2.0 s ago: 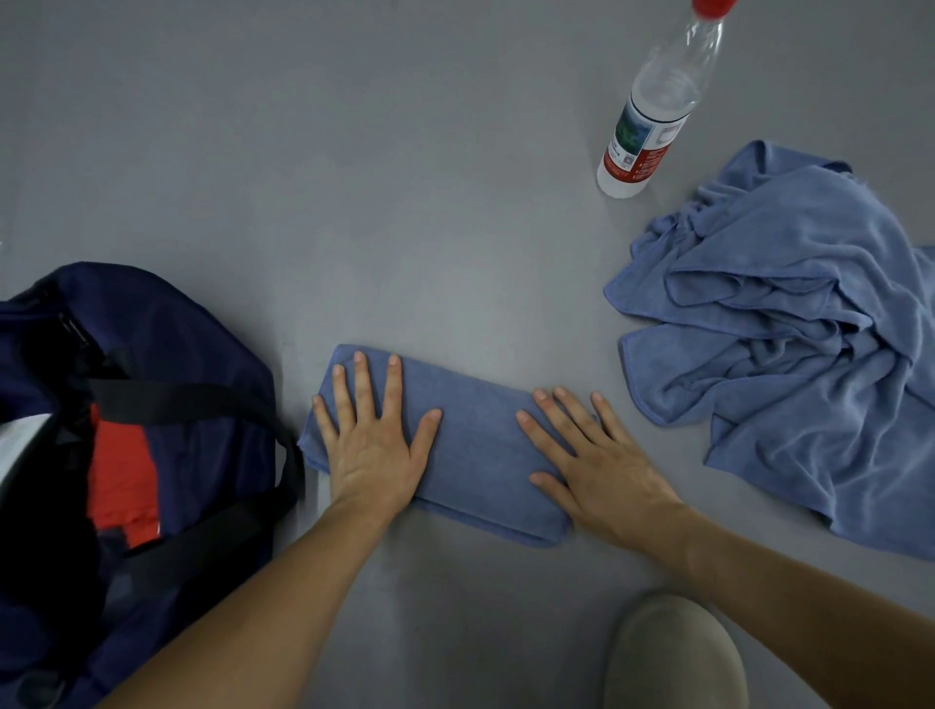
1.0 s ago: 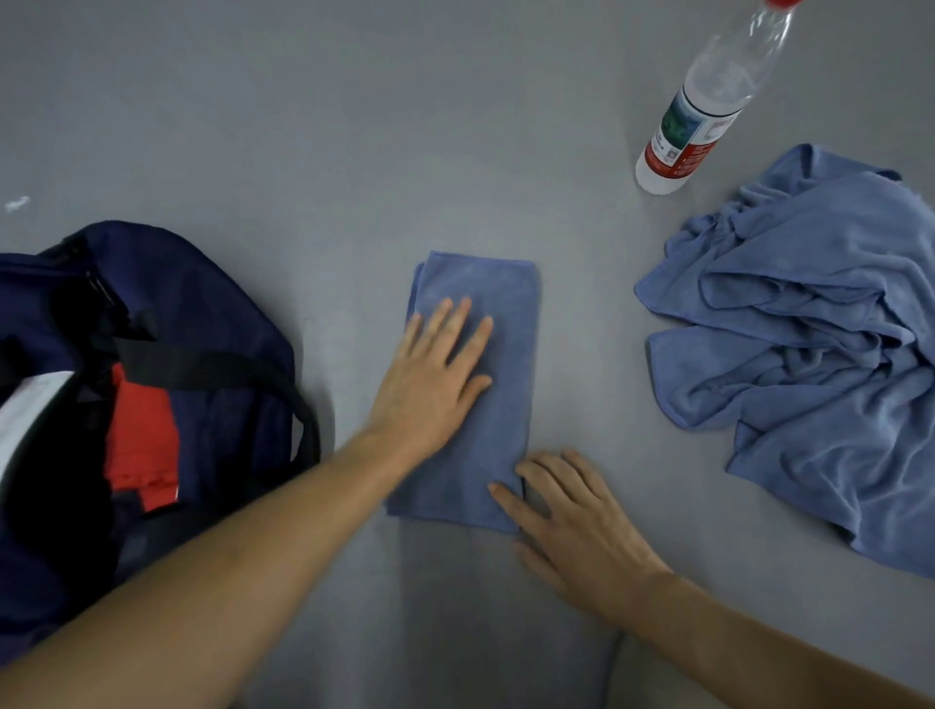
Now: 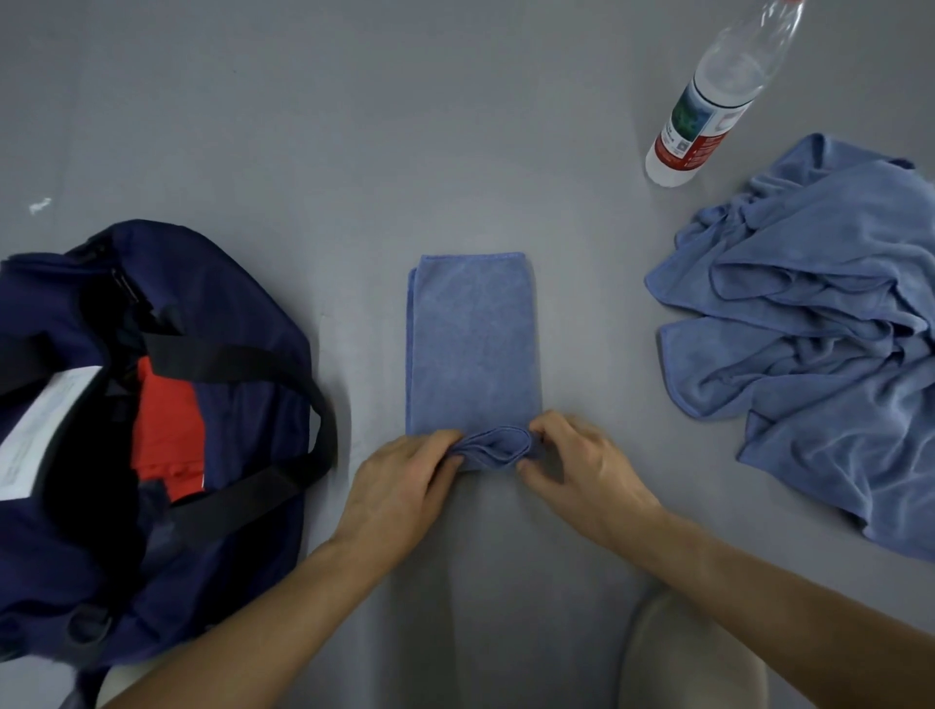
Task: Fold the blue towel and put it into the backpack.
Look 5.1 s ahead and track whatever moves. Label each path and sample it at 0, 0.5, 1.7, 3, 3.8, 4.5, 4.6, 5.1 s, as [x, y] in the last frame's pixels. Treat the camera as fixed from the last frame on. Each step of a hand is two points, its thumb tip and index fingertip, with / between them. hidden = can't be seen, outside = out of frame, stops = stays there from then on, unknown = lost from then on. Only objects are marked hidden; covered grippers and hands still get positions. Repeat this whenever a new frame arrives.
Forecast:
blue towel: [472, 365] [470, 356] [479, 383] [483, 401] [476, 390] outside outside [65, 523]
left hand: [455, 457]/[455, 441] [461, 401]/[445, 378] [454, 428]/[456, 414] [469, 425]/[466, 411] [457, 413]/[462, 358] outside outside/[3, 368] [106, 508]/[88, 491]
right hand: [525, 461]/[535, 444] [523, 405]/[538, 397] [533, 421]/[538, 413] [506, 419]/[515, 412] [500, 415]/[491, 352] outside/[5, 333] outside/[46, 366] [155, 510]/[151, 439]

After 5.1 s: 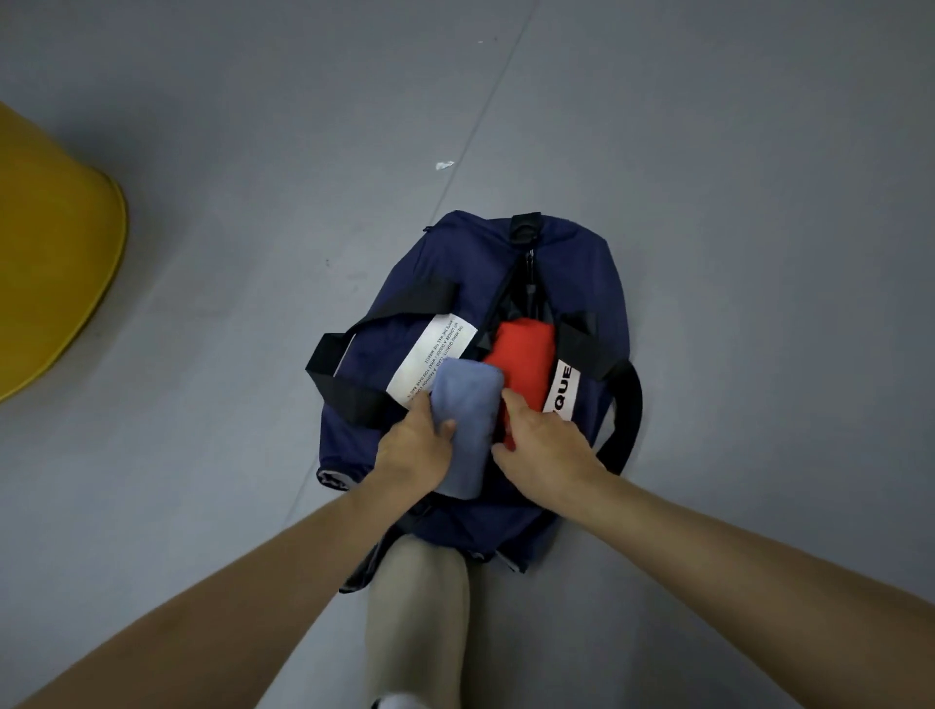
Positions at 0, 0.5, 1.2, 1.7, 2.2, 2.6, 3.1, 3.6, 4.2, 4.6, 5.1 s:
blue towel: [465, 424] [462, 426] [469, 424] [461, 426] [460, 451] [447, 413] stops
left hand: [449, 418]/[430, 396] [445, 427]/[458, 356] [459, 461]/[484, 394] [450, 470]/[500, 383] [454, 481]/[496, 386] [732, 530]/[748, 378] outside outside unknown
right hand: [497, 441]/[506, 384] [496, 466]/[491, 401] [515, 459]/[513, 385] [517, 510]/[516, 498] [523, 511]/[514, 495] [805, 486]/[799, 415] outside outside unknown

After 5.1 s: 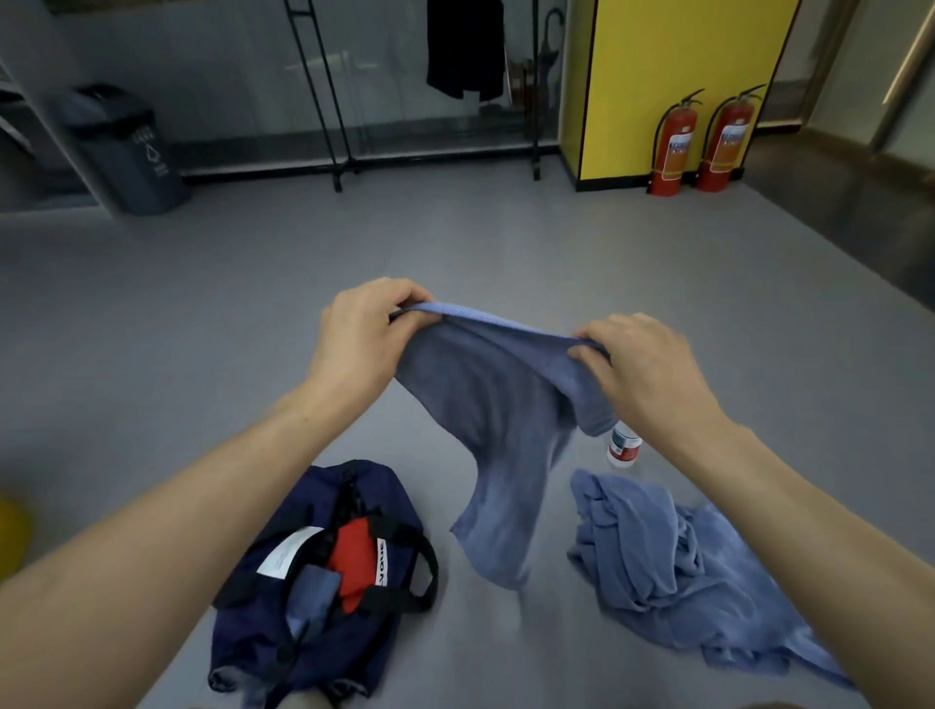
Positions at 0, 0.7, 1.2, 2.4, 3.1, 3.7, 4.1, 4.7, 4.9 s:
blue towel: [504, 417] [477, 394] [498, 354] [495, 552] [502, 532] [500, 531] [500, 569] [501, 642] [501, 643]
left hand: [423, 308]/[434, 312] [387, 304]/[395, 305] [388, 335]/[396, 331] [478, 530]/[480, 517] [448, 445]/[454, 436] [444, 437]/[444, 437] [437, 467]/[440, 466] outside [445, 698]/[440, 698]
right hand: [581, 345]/[583, 350] [574, 308]/[560, 314] [609, 329]/[599, 324] [528, 535]/[525, 530] [541, 457]/[542, 441] [553, 439]/[548, 434] [569, 482]/[567, 480] outside outside

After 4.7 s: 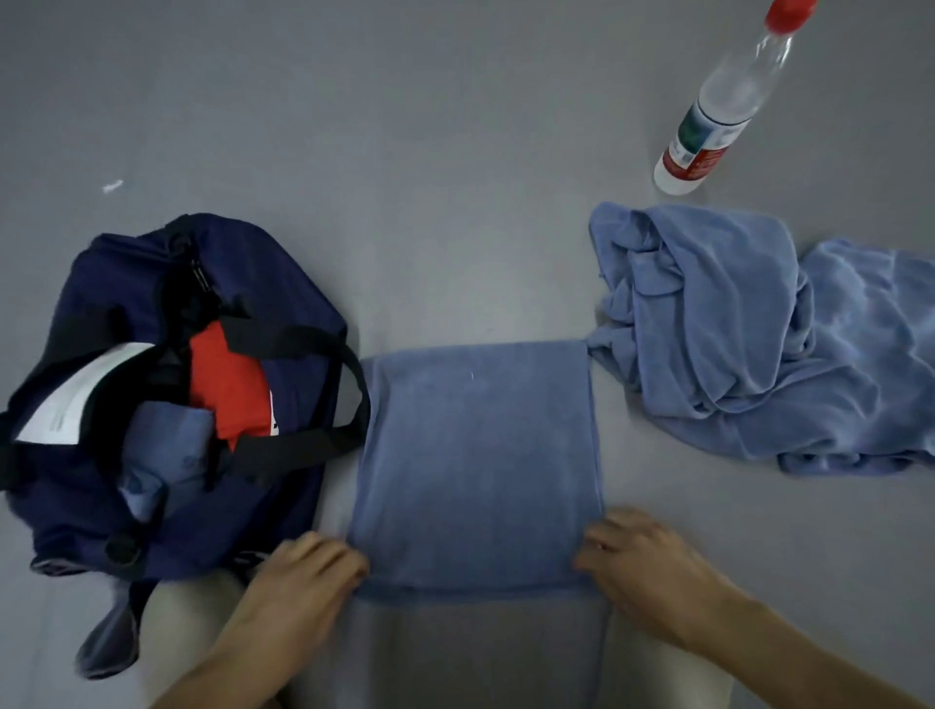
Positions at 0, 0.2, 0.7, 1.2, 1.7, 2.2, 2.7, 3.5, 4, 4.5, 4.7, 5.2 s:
blue towel: [479, 471] [479, 473] [496, 464] [496, 462] [492, 432] [491, 431] [485, 431] [475, 411] [477, 375] [474, 360] [475, 354] [475, 345]
left hand: [349, 586]/[358, 579] [400, 562]/[393, 557] [468, 377]/[451, 329] [411, 359]/[401, 318] [412, 329]/[413, 300] [381, 323]/[385, 305] [343, 382]/[349, 378] [474, 383]/[454, 337] [498, 364]/[502, 315] [514, 470]/[494, 423] [471, 451]/[472, 421] [470, 381]/[454, 367]
right hand: [605, 600]/[592, 586] [547, 568]/[570, 560] [538, 400]/[545, 342] [539, 393]/[544, 336] [567, 329]/[566, 298] [594, 325]/[582, 301] [610, 390]/[597, 383] [533, 460]/[524, 406] [551, 490]/[522, 438] [530, 440]/[528, 428] [522, 412]/[549, 433] [519, 377]/[533, 362]

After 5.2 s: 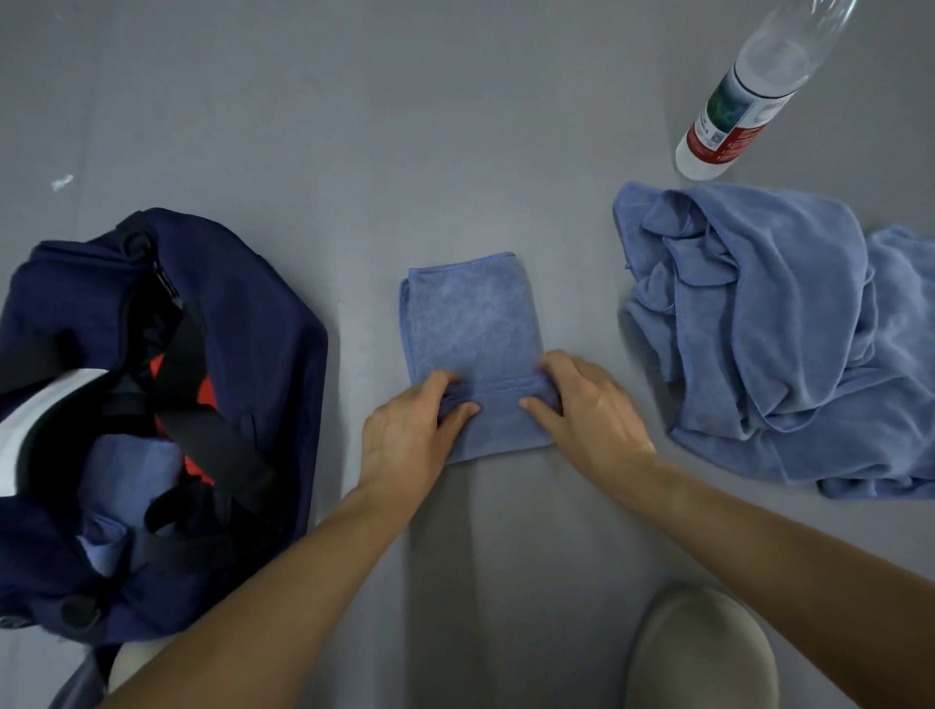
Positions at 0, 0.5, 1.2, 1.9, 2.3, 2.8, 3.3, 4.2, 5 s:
blue towel: [476, 360] [473, 357] [484, 365] [496, 386] [504, 388] [489, 398] [412, 352] [54, 433] [192, 370]
navy duffel-style backpack: [155, 424] [155, 424] [155, 424] [155, 424] [155, 424] [155, 424] [155, 424] [138, 446] [147, 443]
left hand: [471, 402]/[453, 385] [493, 452]/[482, 384] [475, 431]/[478, 405] [511, 455]/[501, 388] [505, 414]/[482, 403] [433, 397]/[414, 438] [421, 315]/[405, 328] [71, 411]/[54, 355] [203, 373]/[178, 307]
right hand: [527, 396]/[541, 378] [518, 449]/[514, 380] [522, 426]/[530, 426] [521, 454]/[517, 394] [522, 418]/[539, 401] [507, 376]/[516, 349] [424, 368]/[440, 286] [188, 444]/[178, 399] [308, 393]/[253, 323]

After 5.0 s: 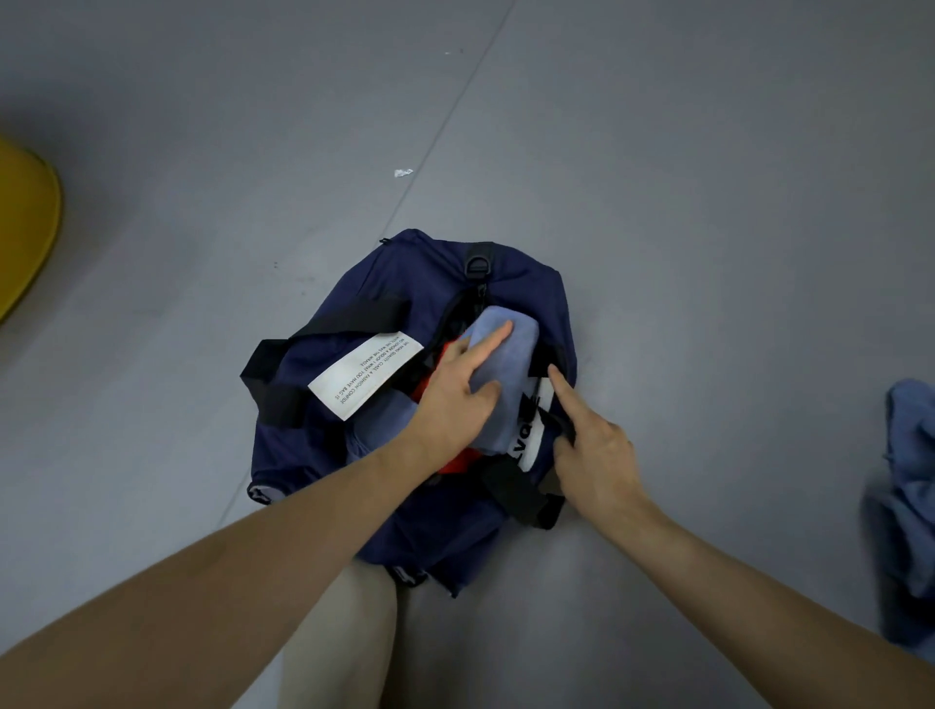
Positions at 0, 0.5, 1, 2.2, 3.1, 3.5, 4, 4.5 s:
blue towel: [498, 377] [501, 356] [490, 395] hidden [500, 403] [500, 403] [500, 403] hidden
navy duffel-style backpack: [413, 409] [416, 407] [417, 406] [396, 372] stops
left hand: [490, 378]/[500, 321] [498, 358]/[492, 300] [490, 407]/[492, 358] [636, 408]/[629, 348] outside outside unknown
right hand: [568, 437]/[554, 360] [567, 422]/[566, 344] [586, 434]/[582, 352] [666, 482]/[700, 388] outside outside unknown

